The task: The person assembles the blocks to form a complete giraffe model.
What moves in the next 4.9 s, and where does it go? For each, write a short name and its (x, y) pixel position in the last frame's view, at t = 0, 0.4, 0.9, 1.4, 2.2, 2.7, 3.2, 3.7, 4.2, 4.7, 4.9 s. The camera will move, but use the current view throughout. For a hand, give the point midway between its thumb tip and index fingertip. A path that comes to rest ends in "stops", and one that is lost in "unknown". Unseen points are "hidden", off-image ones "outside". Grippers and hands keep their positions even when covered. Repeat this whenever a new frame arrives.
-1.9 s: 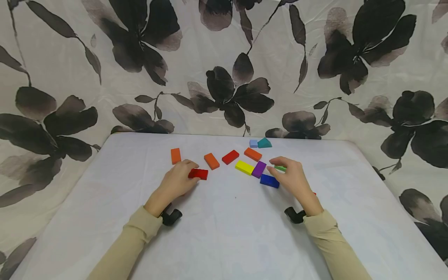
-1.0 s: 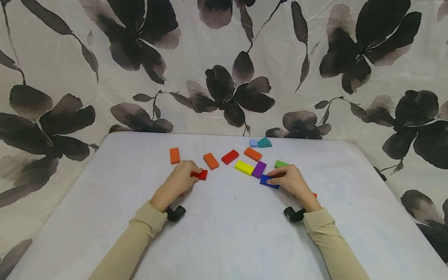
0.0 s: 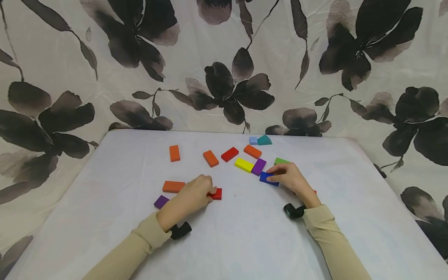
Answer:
red rectangular block: (214, 194) (218, 203) (219, 207) stops
blue rectangular block: (269, 179) (269, 178) (269, 178) (269, 180) (258, 189) (245, 201) (241, 207) stops
left hand: (208, 195) (213, 205) (217, 207) (217, 207) (218, 207) (218, 208) (218, 207) (218, 208) (200, 191) (174, 188) (181, 187)
right hand: (260, 174) (260, 174) (260, 174) (260, 175) (249, 185) (236, 197) (231, 203) stops

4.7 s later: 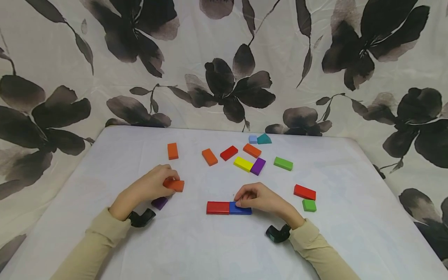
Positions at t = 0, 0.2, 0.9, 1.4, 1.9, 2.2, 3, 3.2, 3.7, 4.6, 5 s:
red rectangular block: (218, 208) (218, 208) (218, 208) (218, 208) (218, 209) (218, 211) (217, 214) (217, 215) stops
blue rectangular block: (240, 208) (240, 208) (241, 208) (241, 209) (240, 209) (241, 210) (240, 214) (240, 215) stops
orange rectangular block: (174, 185) (180, 184) (219, 195) (220, 198) (219, 200) (219, 202) (218, 203) (218, 204) stops
left hand: (172, 187) (179, 186) (217, 195) (215, 204) (220, 205) (221, 207) (217, 208) (218, 210) stops
right hand: (230, 202) (230, 201) (230, 199) (230, 202) (230, 204) (230, 206) (229, 209) stops

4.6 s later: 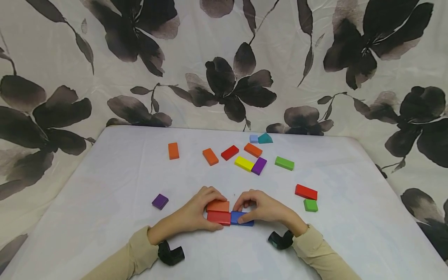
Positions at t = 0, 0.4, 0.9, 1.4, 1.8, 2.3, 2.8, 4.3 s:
left hand: (220, 213) (219, 212) (209, 213) stops
right hand: (230, 213) (230, 212) (237, 218) stops

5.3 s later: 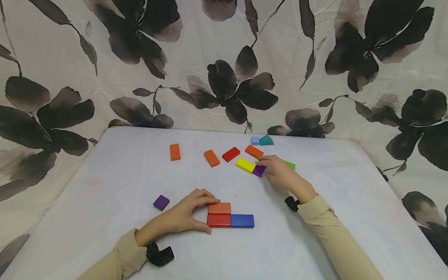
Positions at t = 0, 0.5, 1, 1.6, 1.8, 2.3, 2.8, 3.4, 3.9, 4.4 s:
purple rectangular block: (260, 170) (264, 178) (254, 192) (243, 200) (242, 202) (242, 207) stops
right hand: (255, 168) (258, 179) (249, 193) (237, 202) (236, 207) (234, 214) (235, 216) (235, 216) (235, 217) (237, 213)

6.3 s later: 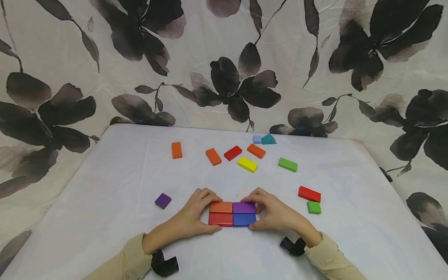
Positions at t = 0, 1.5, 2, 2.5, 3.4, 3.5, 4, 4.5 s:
yellow rectangular block: (247, 164) (247, 164) (247, 164) (247, 164) (247, 166) (248, 167) (258, 170) (255, 222)
right hand: (238, 213) (237, 213) (237, 213) (237, 213) (240, 165) (240, 167) (248, 172) (243, 222)

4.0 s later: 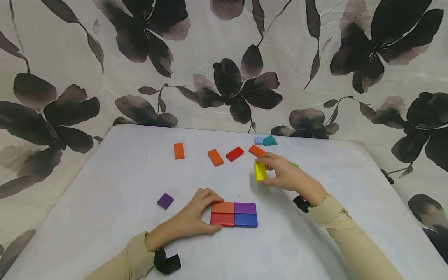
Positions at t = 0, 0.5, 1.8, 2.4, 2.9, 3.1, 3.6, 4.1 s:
yellow rectangular block: (260, 171) (257, 223) (253, 244) stops
right hand: (250, 173) (245, 222) (242, 245) (242, 242) (242, 240) (242, 245) stops

